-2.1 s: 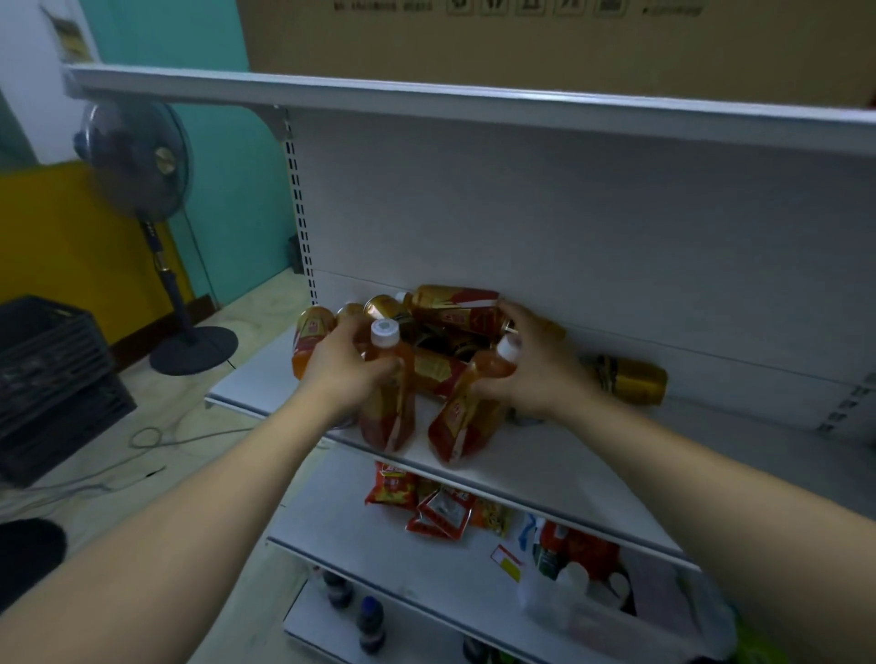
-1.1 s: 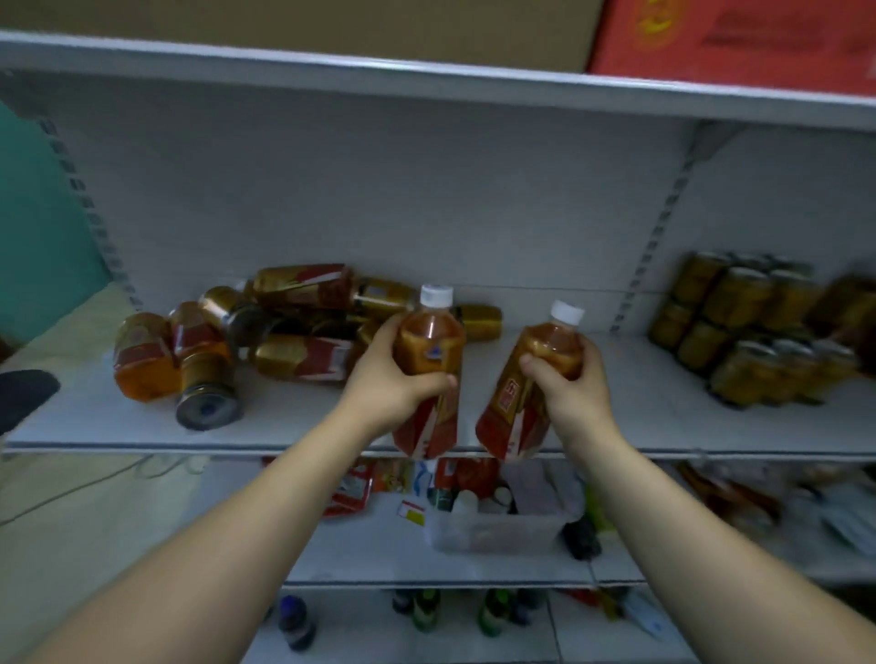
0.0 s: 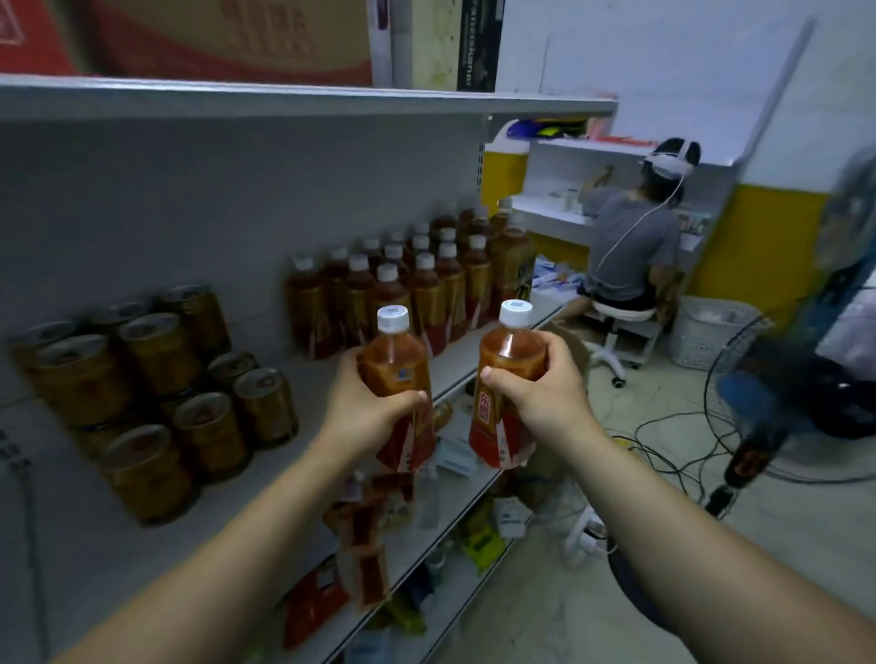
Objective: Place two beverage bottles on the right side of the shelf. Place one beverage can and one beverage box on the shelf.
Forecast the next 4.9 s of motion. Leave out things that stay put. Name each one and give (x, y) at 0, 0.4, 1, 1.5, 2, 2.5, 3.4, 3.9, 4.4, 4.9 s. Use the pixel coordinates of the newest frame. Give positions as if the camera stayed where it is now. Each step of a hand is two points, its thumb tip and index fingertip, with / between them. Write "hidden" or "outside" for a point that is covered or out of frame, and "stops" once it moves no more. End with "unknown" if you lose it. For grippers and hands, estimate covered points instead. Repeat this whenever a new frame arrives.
iced tea bottle with red and gold label: (398, 390) (425, 340) (476, 310) (471, 311) (471, 308) stops
iced tea bottle with red and gold label: (508, 386) (490, 326) (505, 296) stops
left hand: (425, 392)/(379, 346) (447, 344)/(406, 305) (498, 316)/(458, 287) (493, 330)/(448, 303) (496, 331)/(451, 307) (500, 307)/(455, 290) outside unknown
right hand: (484, 369)/(522, 333) (472, 316)/(500, 290) (498, 301)/(501, 263) (504, 303)/(499, 262) (510, 281)/(499, 236) (516, 263)/(507, 226) outside unknown

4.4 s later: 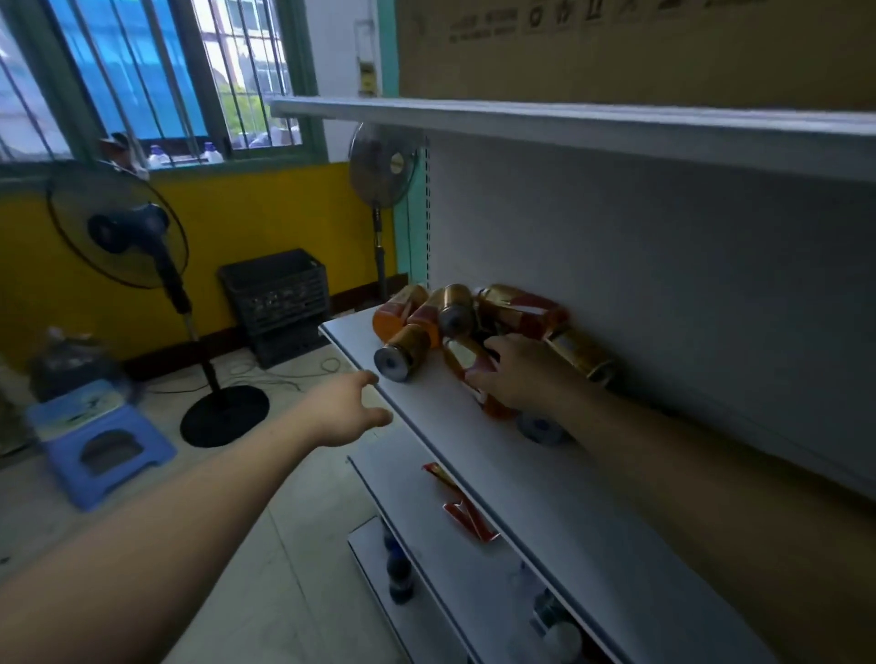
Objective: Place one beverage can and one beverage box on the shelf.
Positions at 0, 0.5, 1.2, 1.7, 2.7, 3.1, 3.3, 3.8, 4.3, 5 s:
gold drink can: (401, 353) (409, 341) (397, 347) (402, 345) (412, 381) (433, 398) (526, 444) outside hidden hidden
iced tea bottle with red and gold label: (474, 372) (466, 365) (455, 391) (463, 368) (487, 414) (522, 452) (661, 554) hidden hidden hidden
left hand: (392, 413)/(375, 372) (416, 348)/(404, 336) (404, 353)/(393, 343) (406, 351)/(405, 336) (409, 411)/(417, 364) (432, 433)/(442, 379) (524, 488)/(540, 411) outside unknown
right hand: (466, 371)/(486, 343) (451, 376)/(481, 343) (437, 394)/(467, 367) (435, 382)/(482, 355) (460, 403)/(529, 400) (498, 438)/(567, 435) (623, 526)/(749, 534) unknown

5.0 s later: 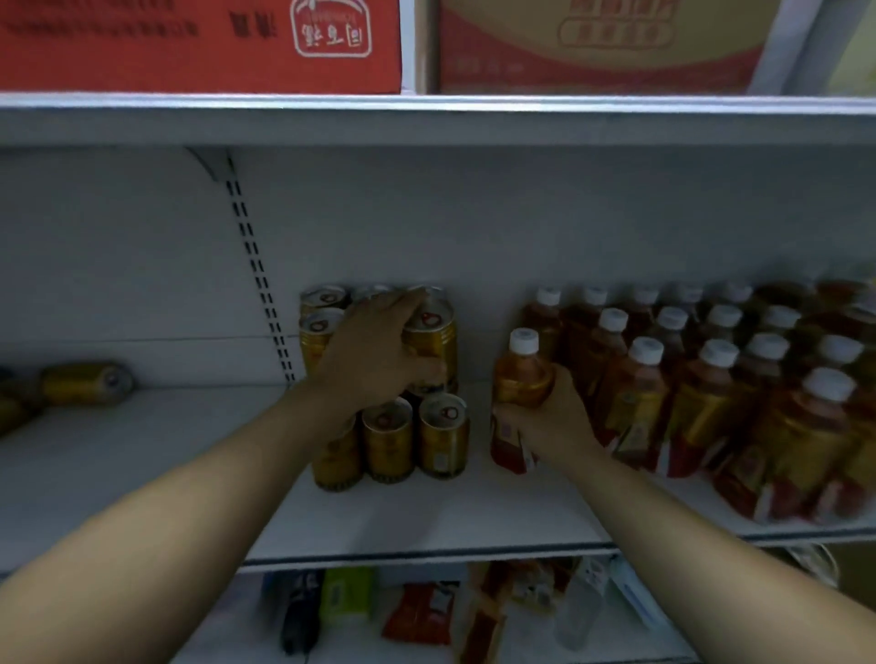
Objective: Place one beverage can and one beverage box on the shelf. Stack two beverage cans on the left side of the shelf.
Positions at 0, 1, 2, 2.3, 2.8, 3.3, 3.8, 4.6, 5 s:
iced tea bottle with red and gold label: (520, 401) (527, 401) (549, 382) (545, 372) stops
left hand: (450, 364)/(422, 283) (532, 378)/(505, 317) (581, 398)/(550, 337) (564, 383)/(534, 323) (491, 381)/(471, 324) outside outside outside outside
right hand: (495, 407)/(527, 364) (589, 329)/(600, 300) (642, 339)/(659, 305) (637, 337)/(660, 305) (572, 303)/(592, 299) outside/(72, 373) outside outside outside/(34, 463)

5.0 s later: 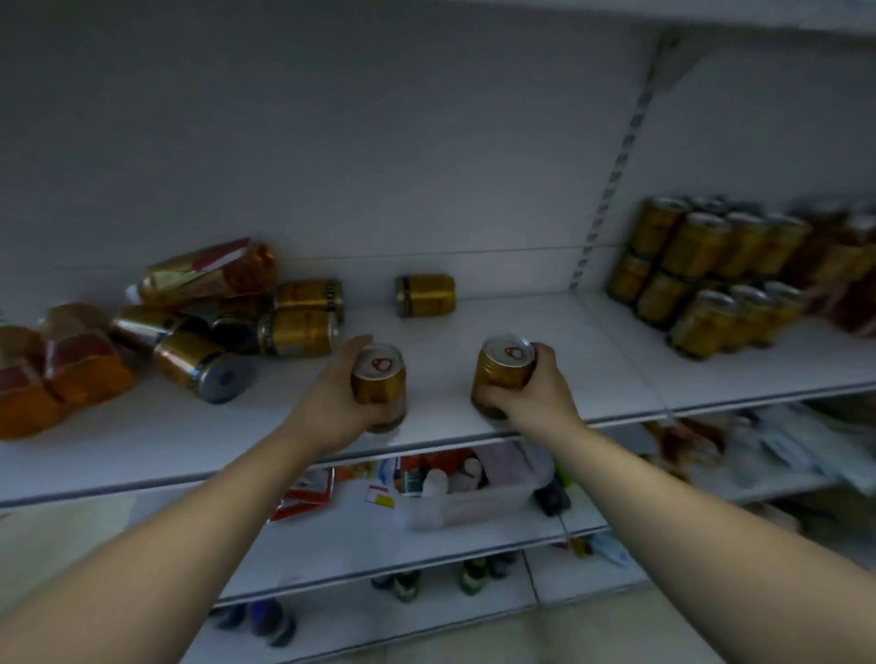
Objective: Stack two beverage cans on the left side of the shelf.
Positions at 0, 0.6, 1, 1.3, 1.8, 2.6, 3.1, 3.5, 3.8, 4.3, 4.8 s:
gold drink can: (379, 385) (718, 384) outside (782, 308) (740, 263) (742, 271) stops
gold drink can: (502, 375) outside outside outside (790, 259) stops
gold drink can: (201, 366) (201, 366) (201, 366) (201, 366) (201, 366) (201, 366) (201, 366) (201, 366) (203, 355) (222, 375) (298, 379)
gold drink can: (298, 333) (298, 333) (298, 333) (298, 333) (298, 333) (298, 333) (298, 333) (298, 333) (284, 328) (323, 341) (405, 379)
left hand: (401, 415)/(375, 340) (755, 420)/(713, 342) outside/(874, 331) (811, 322)/(781, 270) (759, 278)/(742, 236) (728, 298)/(673, 249) (481, 415)/(414, 366) (304, 415)/(244, 383) (238, 351)/(174, 338) (235, 372)/(188, 343) (309, 405)/(260, 345)
right hand: (480, 389)/(516, 348) (838, 407)/outside outside outside (765, 276)/(768, 239) (771, 237)/(735, 203) (490, 290)/(463, 234) (305, 325)/(307, 295) (271, 349)/(270, 308) (304, 366)/(319, 308) (383, 390)/(397, 338)

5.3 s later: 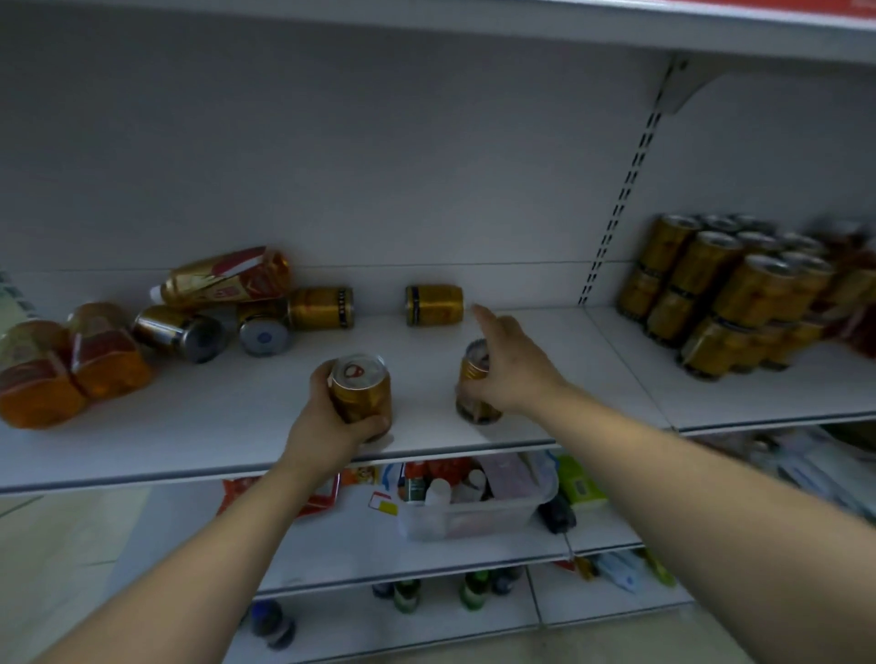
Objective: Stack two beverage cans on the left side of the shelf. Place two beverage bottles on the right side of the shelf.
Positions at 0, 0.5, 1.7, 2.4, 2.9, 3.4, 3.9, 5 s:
gold drink can: (360, 394) (515, 403) outside (740, 375) (755, 371) (760, 376) stops
gold drink can: (479, 381) (610, 404) outside (830, 286) stops
left hand: (390, 424)/(347, 366) (546, 416)/(511, 368) outside/(875, 351) (782, 396)/(727, 354) (800, 388)/(735, 342) (714, 349)/(651, 306) (444, 409)/(383, 361) (74, 346)/(8, 334)
right hand: (453, 391)/(475, 306) (602, 396)/(622, 376) outside (819, 292)/(841, 262) (838, 285)/(836, 246) (735, 268)/(702, 219) (461, 297)/(448, 244) (196, 307)/(181, 266)

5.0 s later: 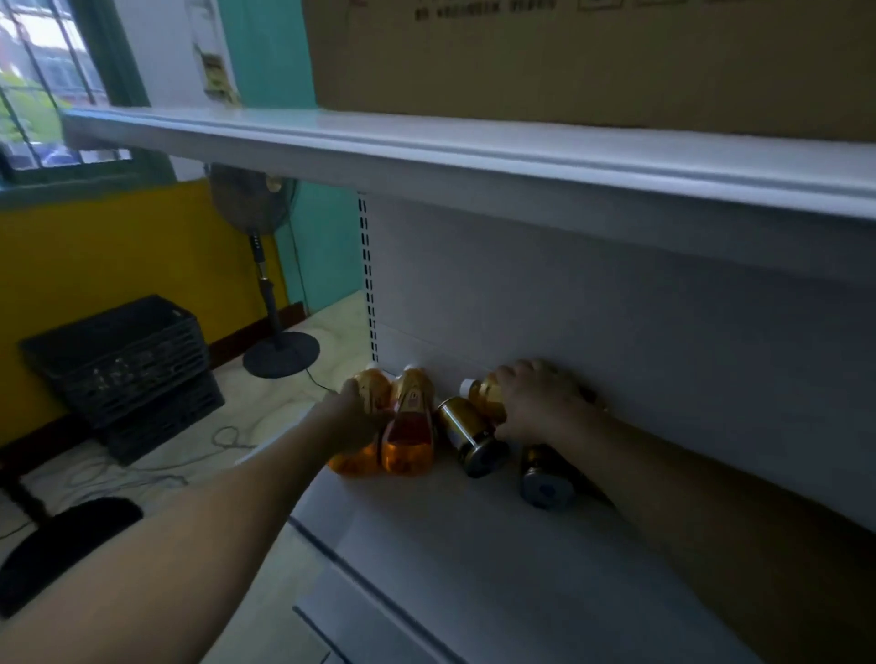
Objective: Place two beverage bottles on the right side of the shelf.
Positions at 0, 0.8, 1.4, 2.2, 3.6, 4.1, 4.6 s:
iced tea bottle with red and gold label: (360, 422) (348, 381) outside hidden hidden hidden hidden
iced tea bottle with red and gold label: (527, 400) (523, 404) outside hidden hidden hidden hidden
left hand: (390, 417)/(356, 383) (362, 408)/(335, 362) outside/(785, 620) unknown
right hand: (494, 425)/(498, 374) (488, 406)/(523, 343) outside unknown

